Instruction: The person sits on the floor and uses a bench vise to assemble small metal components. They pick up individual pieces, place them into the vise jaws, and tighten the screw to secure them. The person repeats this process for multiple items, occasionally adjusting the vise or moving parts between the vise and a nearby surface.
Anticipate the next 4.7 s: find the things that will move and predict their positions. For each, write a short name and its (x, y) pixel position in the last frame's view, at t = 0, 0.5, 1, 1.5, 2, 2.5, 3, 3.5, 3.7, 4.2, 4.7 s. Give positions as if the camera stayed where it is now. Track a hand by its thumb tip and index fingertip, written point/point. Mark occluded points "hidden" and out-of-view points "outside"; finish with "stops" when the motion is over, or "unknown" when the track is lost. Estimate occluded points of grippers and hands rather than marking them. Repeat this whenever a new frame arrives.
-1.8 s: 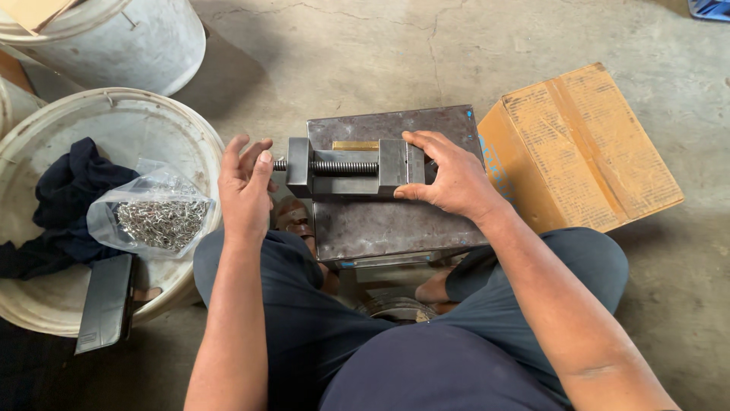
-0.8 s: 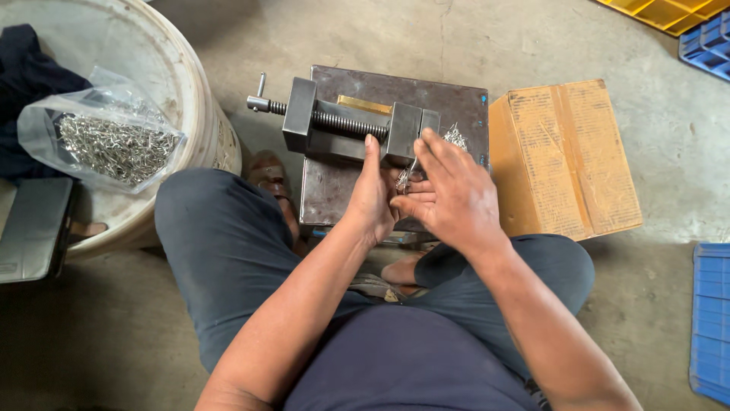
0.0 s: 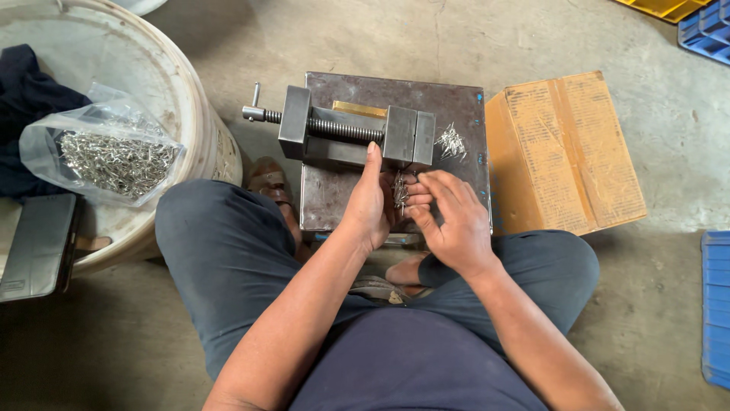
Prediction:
steel vise screw with T-handle: (255, 113) (255, 113) (255, 113) (255, 113) (255, 113) (255, 113) (255, 113) (255, 113) (255, 113) (255, 113) (273, 131)
handful of small metal pins: (400, 192) (402, 200) (390, 215) (401, 198) (124, 158) hidden hidden hidden hidden hidden hidden
left hand: (369, 147)/(416, 175) (375, 149)/(420, 172) (381, 168)/(400, 188) (393, 169)/(403, 179) (98, 131)/(108, 135) (88, 128)/(87, 126) (90, 101)/(102, 135) (135, 98)/(136, 94) (245, 95)/(259, 103) (257, 128)/(260, 126) (254, 127)/(270, 128)
right hand: (409, 208)/(424, 176) (392, 223)/(408, 181) (384, 233)/(394, 195) (479, 189)/(459, 188) (474, 185)/(458, 191) (469, 187)/(461, 195) (466, 184)/(458, 192) (446, 191)/(437, 189) (443, 194)/(441, 191) (458, 189)/(455, 183) (471, 170)/(474, 154)

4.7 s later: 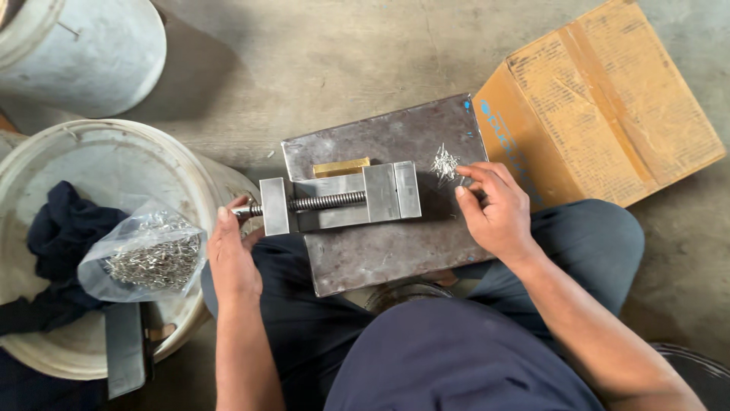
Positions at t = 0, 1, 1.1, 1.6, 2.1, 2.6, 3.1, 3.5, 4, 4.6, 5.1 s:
steel vise screw with T-handle: (241, 212) (233, 214) (234, 214) (226, 202) (231, 213) stops
small silver pin: hidden hidden hidden hidden hidden hidden hidden (454, 214) (433, 240) (413, 201) (392, 188)
left hand: (224, 212)/(244, 200) (213, 219)/(225, 202) (212, 223)/(224, 204) (210, 209)/(217, 194) (227, 249)/(231, 246) (356, 272)/(350, 267) (391, 254)/(382, 244) (398, 258)/(387, 245) (417, 255)/(412, 235) (398, 247)/(403, 247) (398, 246)/(402, 245)
right hand: (460, 189)/(460, 172) (414, 194)/(416, 150) (415, 201)/(419, 155) (478, 190)/(476, 170) (460, 207)/(458, 196) (456, 210)/(458, 204) (470, 208)/(469, 200) (459, 217)/(462, 213) (445, 237)/(442, 240) (417, 205)/(419, 198) (391, 193)/(390, 187)

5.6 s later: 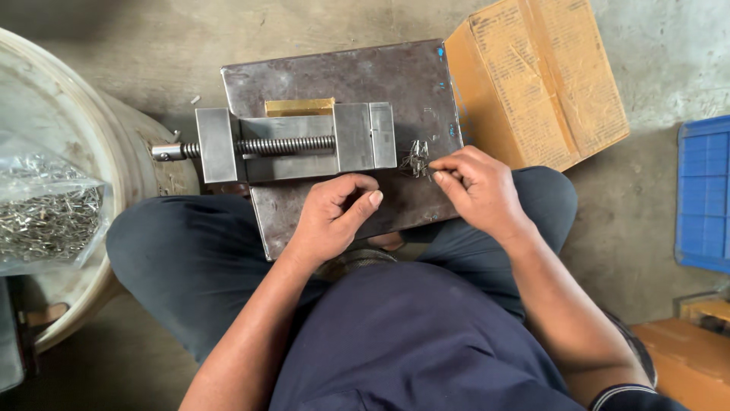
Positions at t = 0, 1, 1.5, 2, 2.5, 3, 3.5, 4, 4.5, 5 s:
small silver pin: (430, 170) (399, 197) (384, 133) (378, 125) stops
left hand: (379, 195)/(377, 193) (393, 207)/(389, 197) (380, 200)/(380, 192) (379, 201)/(379, 194) (380, 200)/(379, 194) (383, 194)/(381, 187) (382, 196)/(381, 187) (386, 200)/(383, 187) stops
right hand: (438, 174)/(437, 165) (408, 194)/(404, 194) (394, 132)/(394, 127) (383, 126)/(383, 120) (407, 138)/(404, 124) (412, 181)/(412, 173) (414, 187)/(417, 185) (430, 187)/(429, 179) (418, 194)/(416, 185) (414, 189)/(417, 186)

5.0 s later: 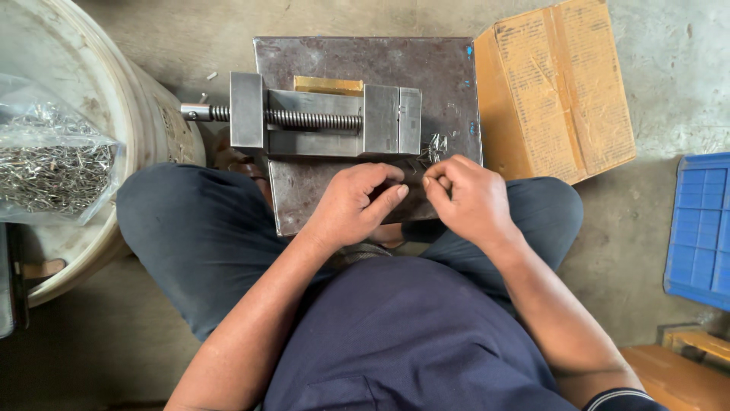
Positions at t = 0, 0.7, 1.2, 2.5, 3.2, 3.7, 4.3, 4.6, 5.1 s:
small silver pin: (424, 178) (414, 176) (407, 190) (400, 103) (400, 103) (400, 103) hidden hidden hidden
small silver pin: hidden hidden hidden hidden (423, 171) (408, 181) (410, 97) (401, 99) (401, 100)
left hand: (404, 191)/(400, 178) (414, 212)/(402, 196) (405, 199)/(394, 198) (397, 184)/(395, 176) (402, 185)/(403, 163) (402, 190)/(401, 183) (401, 186)/(397, 172) (400, 185)/(397, 171) (397, 181)/(393, 170)
right hand: (429, 182)/(432, 180) (418, 181)/(418, 178) (417, 189)/(417, 183) (438, 129)/(441, 123) (426, 177)/(430, 175) (418, 176)/(417, 180) (424, 98)/(429, 89) (411, 99)/(415, 91) (409, 101)/(411, 95)

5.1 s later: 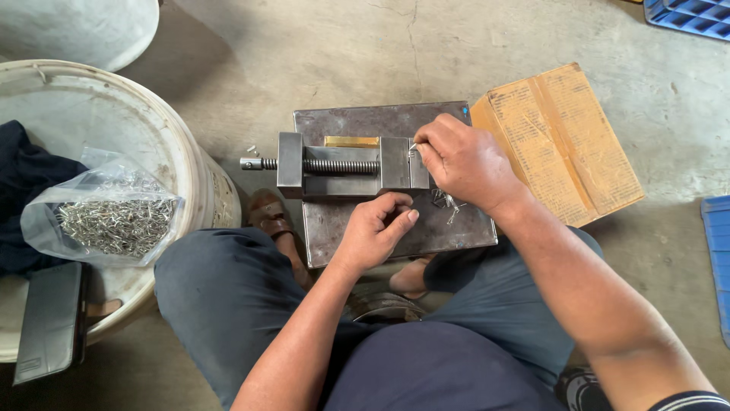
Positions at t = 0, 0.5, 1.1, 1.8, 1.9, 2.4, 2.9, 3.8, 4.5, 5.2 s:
small silver pin: hidden hidden (451, 218) (425, 212) (423, 215) (435, 175) (414, 149) stops
left hand: (415, 215)/(410, 207) (413, 211)/(409, 201) (419, 216)/(414, 203) (423, 218)/(420, 217) (422, 218)/(419, 220) (423, 219)/(419, 214) (420, 218)/(417, 211) stops
right hand: (420, 147)/(421, 142) (466, 185)/(465, 177) (455, 222)/(458, 220) (435, 212)/(432, 213) (430, 217)/(428, 211) (443, 174)/(446, 170) (418, 145)/(420, 139) (454, 221)/(455, 219) (451, 224)/(450, 216) (448, 223)/(452, 219)

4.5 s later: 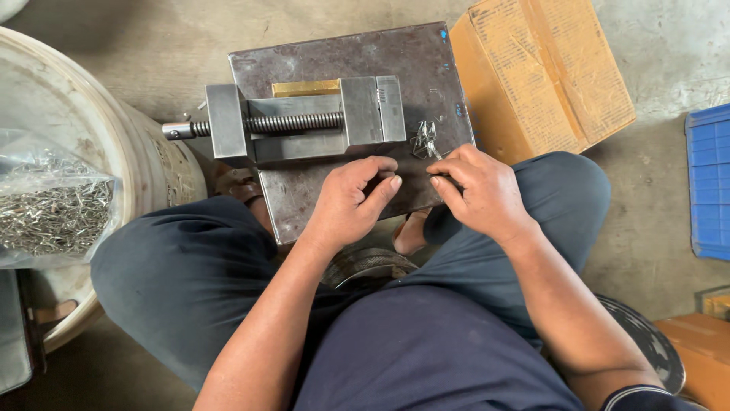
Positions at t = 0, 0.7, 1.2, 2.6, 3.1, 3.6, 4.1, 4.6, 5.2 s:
small silver pin: (431, 175) (430, 178) (408, 185) (381, 99) stops
small silver pin: hidden hidden hidden hidden (439, 159) (438, 169) (410, 183) (409, 192) (395, 95)
left hand: (396, 181)/(394, 167) (400, 185)/(396, 167) (404, 194)/(401, 189) (394, 186)/(392, 174) (395, 184)/(392, 171) (401, 184)/(398, 171) (403, 192)/(402, 179) (403, 200)/(396, 199) (390, 184)/(386, 196)
right hand: (435, 181)/(433, 172) (432, 179)/(436, 175) (423, 180)/(420, 184) (398, 98)/(395, 87) (455, 165)/(455, 155) (444, 175)/(448, 171) (425, 178)/(421, 181) (419, 195)/(418, 191) (405, 99)/(409, 94)

